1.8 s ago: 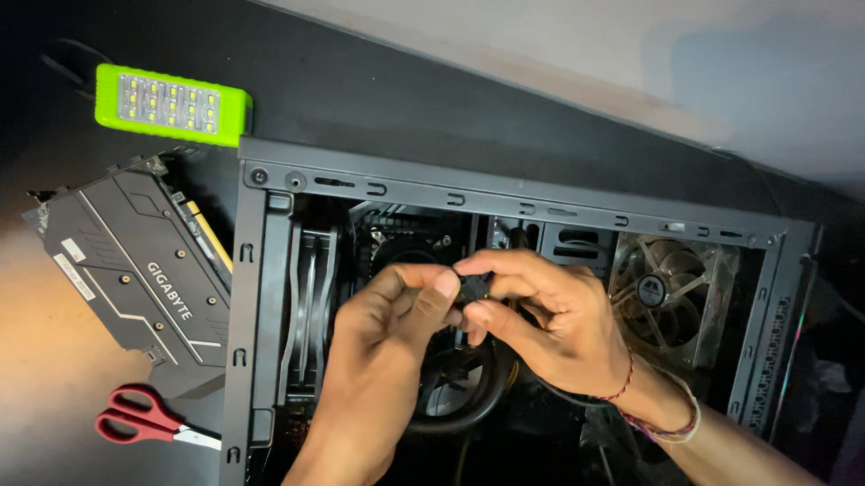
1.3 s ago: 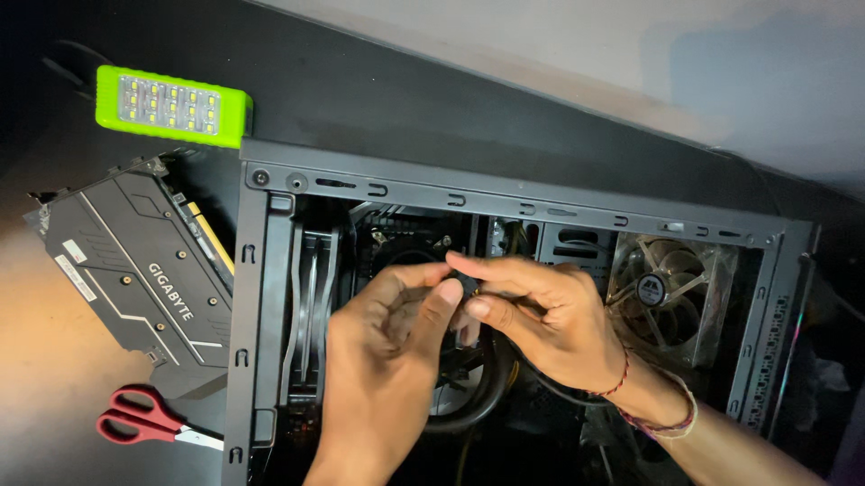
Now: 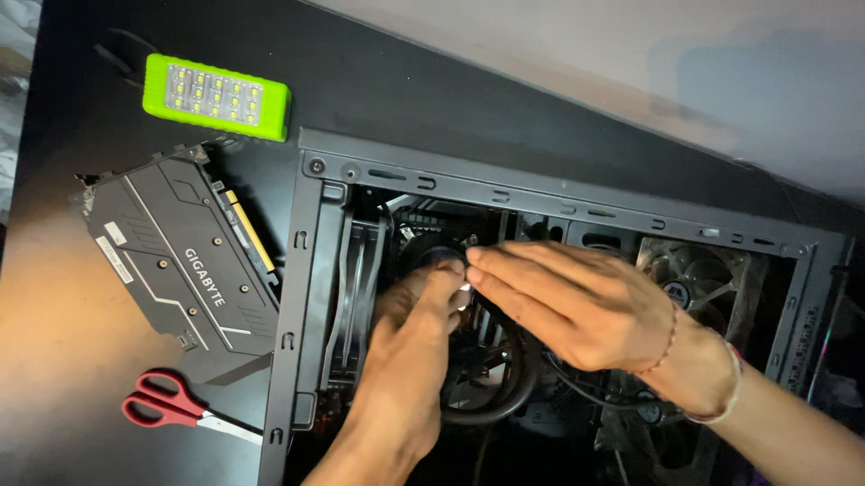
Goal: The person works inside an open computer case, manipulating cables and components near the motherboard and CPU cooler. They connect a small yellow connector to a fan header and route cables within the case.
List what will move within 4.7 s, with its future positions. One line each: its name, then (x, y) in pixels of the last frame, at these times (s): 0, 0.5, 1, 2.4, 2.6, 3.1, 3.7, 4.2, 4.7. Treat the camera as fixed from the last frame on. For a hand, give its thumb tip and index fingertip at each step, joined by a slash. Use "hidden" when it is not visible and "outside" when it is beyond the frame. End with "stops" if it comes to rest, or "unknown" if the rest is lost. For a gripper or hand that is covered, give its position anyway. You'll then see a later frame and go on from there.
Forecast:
black and yellow power cable with connector: (466, 259) (410, 209) (533, 229) (520, 228) (521, 230) (531, 279) (533, 269) (545, 301) (543, 293)
left hand: (458, 274)/(470, 277) (496, 386)/(471, 346) (510, 385)/(469, 330) (509, 395)/(490, 352) (513, 399)/(483, 358) (488, 381)/(477, 380) (488, 373)/(470, 385) (485, 371)/(478, 375) (493, 374)/(492, 385)
right hand: (490, 287)/(476, 281) (439, 225)/(442, 242) (460, 239)/(444, 249) (452, 241)/(425, 234) (449, 232)/(433, 210) (410, 230)/(412, 229) (463, 231)/(447, 247) (459, 309)/(462, 313) (452, 286)/(441, 291)

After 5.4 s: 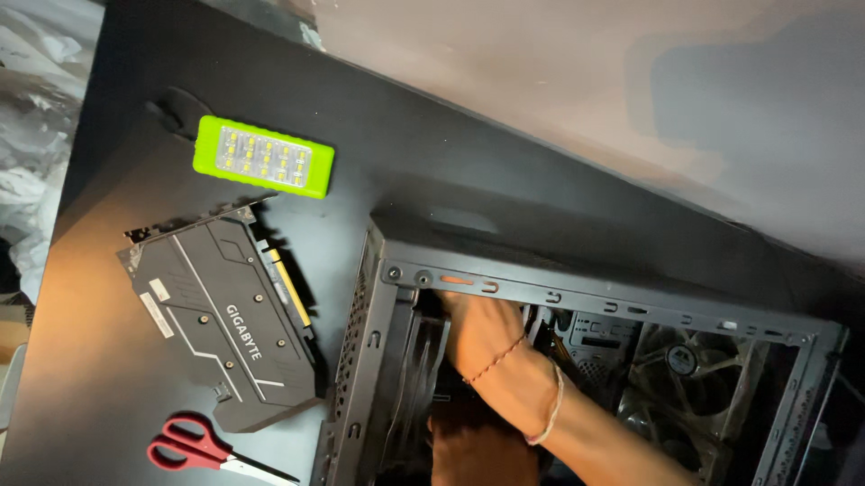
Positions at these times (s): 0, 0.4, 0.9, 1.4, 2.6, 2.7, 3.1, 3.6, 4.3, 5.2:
black and yellow power cable with connector: (560, 351) (558, 351) (559, 348) (556, 312) (561, 308) (558, 308) (557, 310) (559, 311) (510, 323) (563, 373)
left hand: (518, 433)/(510, 433) (531, 440)/(506, 437) (517, 446)/(506, 435) (531, 441)/(516, 429) (515, 442)/(501, 422) (515, 445)/(498, 424) (518, 445)/(506, 430) (513, 440)/(499, 426) (520, 418)/(487, 381) (554, 376)/(559, 362)
right hand: (480, 334)/(449, 319) (472, 329)/(444, 312) (475, 328)/(453, 314) (471, 342)/(445, 293) (471, 313)/(464, 305) (473, 303)/(464, 293) (503, 329)/(438, 278) (492, 294)/(463, 272) (472, 323)/(498, 336) (570, 399)/(564, 392)

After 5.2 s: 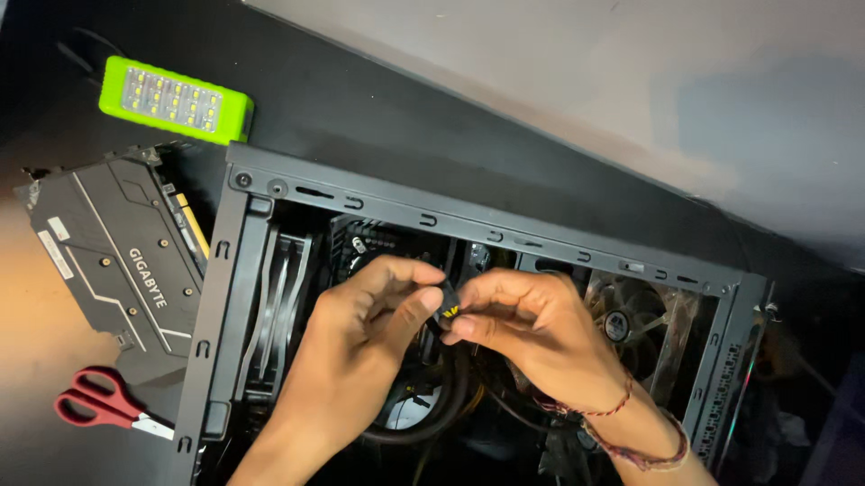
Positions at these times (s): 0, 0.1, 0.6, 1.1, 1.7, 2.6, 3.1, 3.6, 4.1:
black and yellow power cable with connector: (449, 305) (453, 306) (458, 324) (467, 332) (471, 335) (475, 352) (480, 343) stops
left hand: (434, 305)/(446, 294) (439, 308)/(450, 299) (452, 344)/(458, 311) (454, 352)/(462, 314) (456, 353)/(461, 314) (460, 376)/(479, 325) (451, 352)/(468, 340) (459, 358)/(466, 330) (465, 365)/(471, 312)
right hand: (454, 332)/(454, 328) (454, 337)/(452, 331) (464, 342)/(454, 337) (484, 341)/(465, 328) (488, 334)/(494, 331) (488, 355)/(485, 344) (494, 345)/(496, 345) (495, 352)/(492, 343) (484, 350)/(479, 350)

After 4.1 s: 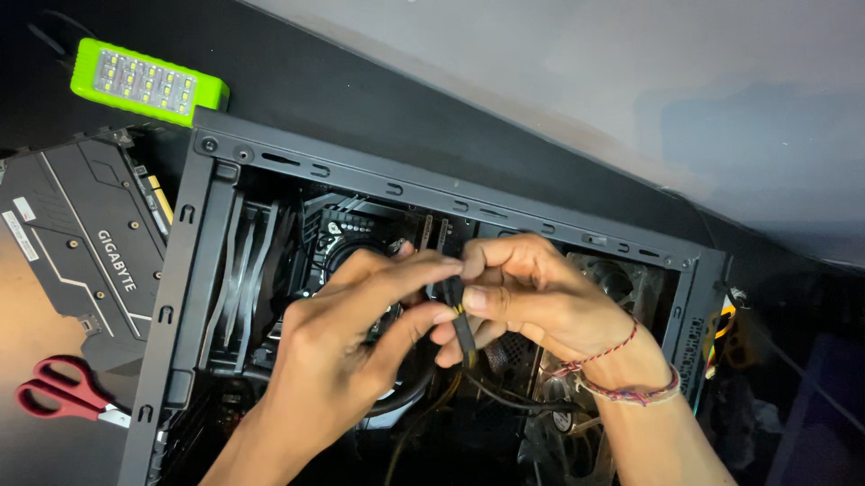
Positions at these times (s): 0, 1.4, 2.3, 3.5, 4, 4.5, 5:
black and yellow power cable with connector: (457, 305) (358, 217) (451, 227) stops
left hand: (443, 323)/(448, 269) (385, 305)/(379, 282) (415, 359)/(427, 372) (408, 361)/(422, 375) (403, 350)/(398, 344) (369, 308)/(333, 231) (365, 310)/(332, 289)
right hand: (462, 310)/(457, 313) (372, 237)/(351, 223) (379, 221)/(367, 205) (384, 222)/(372, 213) (383, 228)/(369, 222) (360, 219)/(343, 201) (356, 222)/(339, 208)

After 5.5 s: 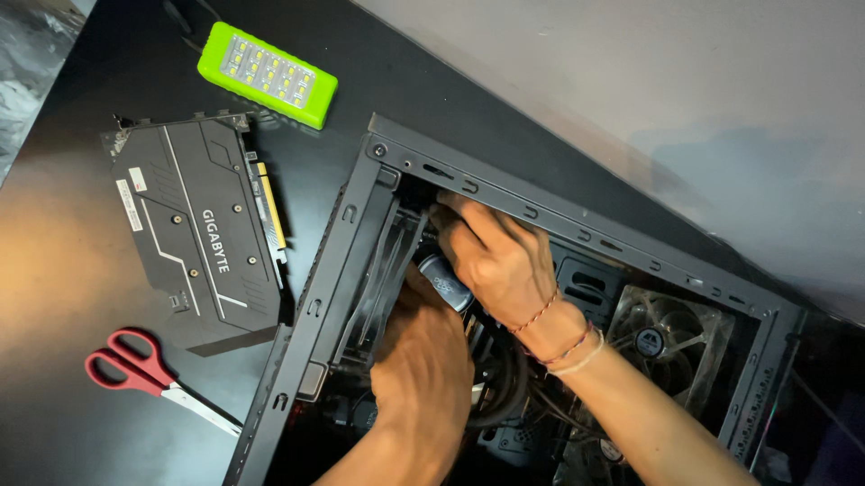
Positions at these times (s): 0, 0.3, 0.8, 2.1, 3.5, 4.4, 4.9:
black and yellow power cable with connector: (443, 205) (432, 197) (530, 248) (528, 243) (534, 249) (531, 247) (529, 242)
left hand: (438, 323)/(443, 356) (432, 318)/(397, 269) (423, 345)/(424, 320) (418, 338)/(438, 333) (421, 325)/(398, 271) (413, 316)/(395, 278) (417, 311)/(401, 269)
right hand: (454, 223)/(462, 243) (442, 212)/(437, 197) (453, 241)/(452, 238) (453, 237)/(448, 213) (448, 223)/(432, 191) (446, 222)/(433, 195) (411, 272)/(429, 211)

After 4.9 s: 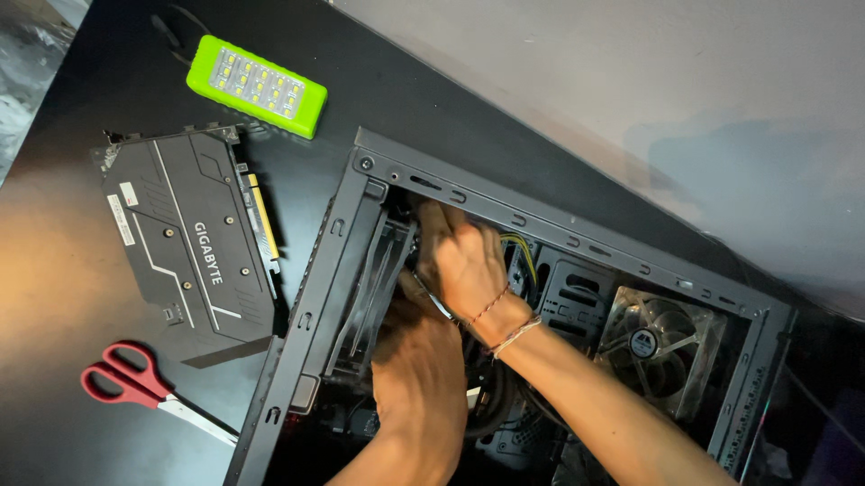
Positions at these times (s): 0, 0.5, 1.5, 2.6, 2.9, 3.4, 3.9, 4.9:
left hand: (410, 322)/(393, 281) (412, 333)/(414, 319) (411, 341)/(408, 316) (417, 348)/(421, 332) (433, 366)/(416, 337) (416, 349)/(423, 335) (418, 347)/(416, 325) (417, 341)/(423, 341)
right hand: (404, 282)/(421, 221) (426, 273)/(423, 215) (436, 244)/(439, 220) (439, 236)/(436, 225) (435, 232)/(426, 234) (446, 249)/(436, 237) (439, 240)/(430, 234) (416, 277)/(421, 221)

